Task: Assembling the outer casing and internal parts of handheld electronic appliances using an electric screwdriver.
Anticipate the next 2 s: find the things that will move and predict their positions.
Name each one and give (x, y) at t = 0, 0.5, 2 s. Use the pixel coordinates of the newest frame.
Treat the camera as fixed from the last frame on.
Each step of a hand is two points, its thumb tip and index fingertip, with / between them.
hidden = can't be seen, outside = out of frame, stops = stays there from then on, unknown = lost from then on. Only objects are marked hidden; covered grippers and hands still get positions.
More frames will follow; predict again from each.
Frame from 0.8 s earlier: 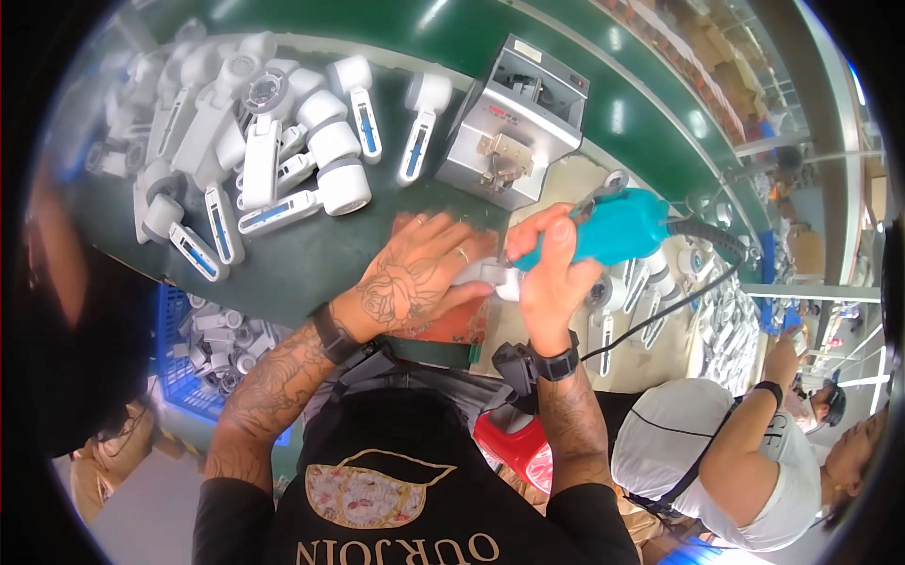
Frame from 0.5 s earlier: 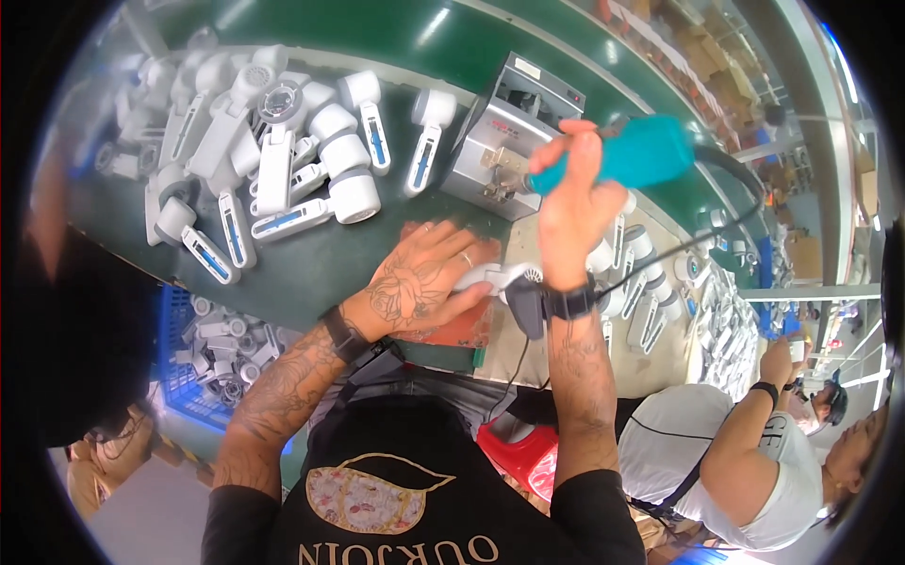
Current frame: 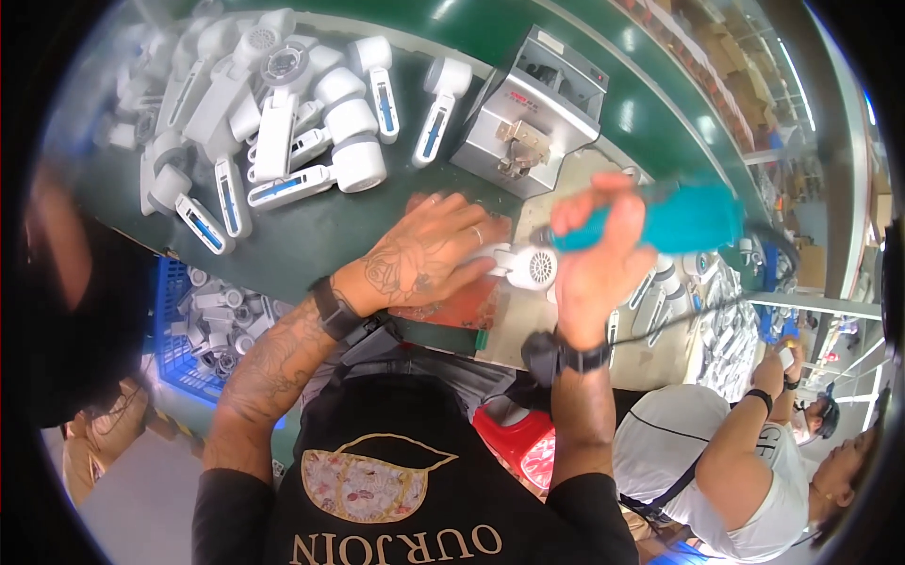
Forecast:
teal electric screwdriver: (665, 222) (628, 262) (642, 409)
white handheld fan: (503, 261) (502, 263) (630, 280)
left hand: (481, 266)/(501, 234) (482, 270)/(505, 231) (384, 173)/(384, 142)
right hand: (625, 193)/(589, 177) (583, 253)/(561, 227) (611, 425)/(587, 365)

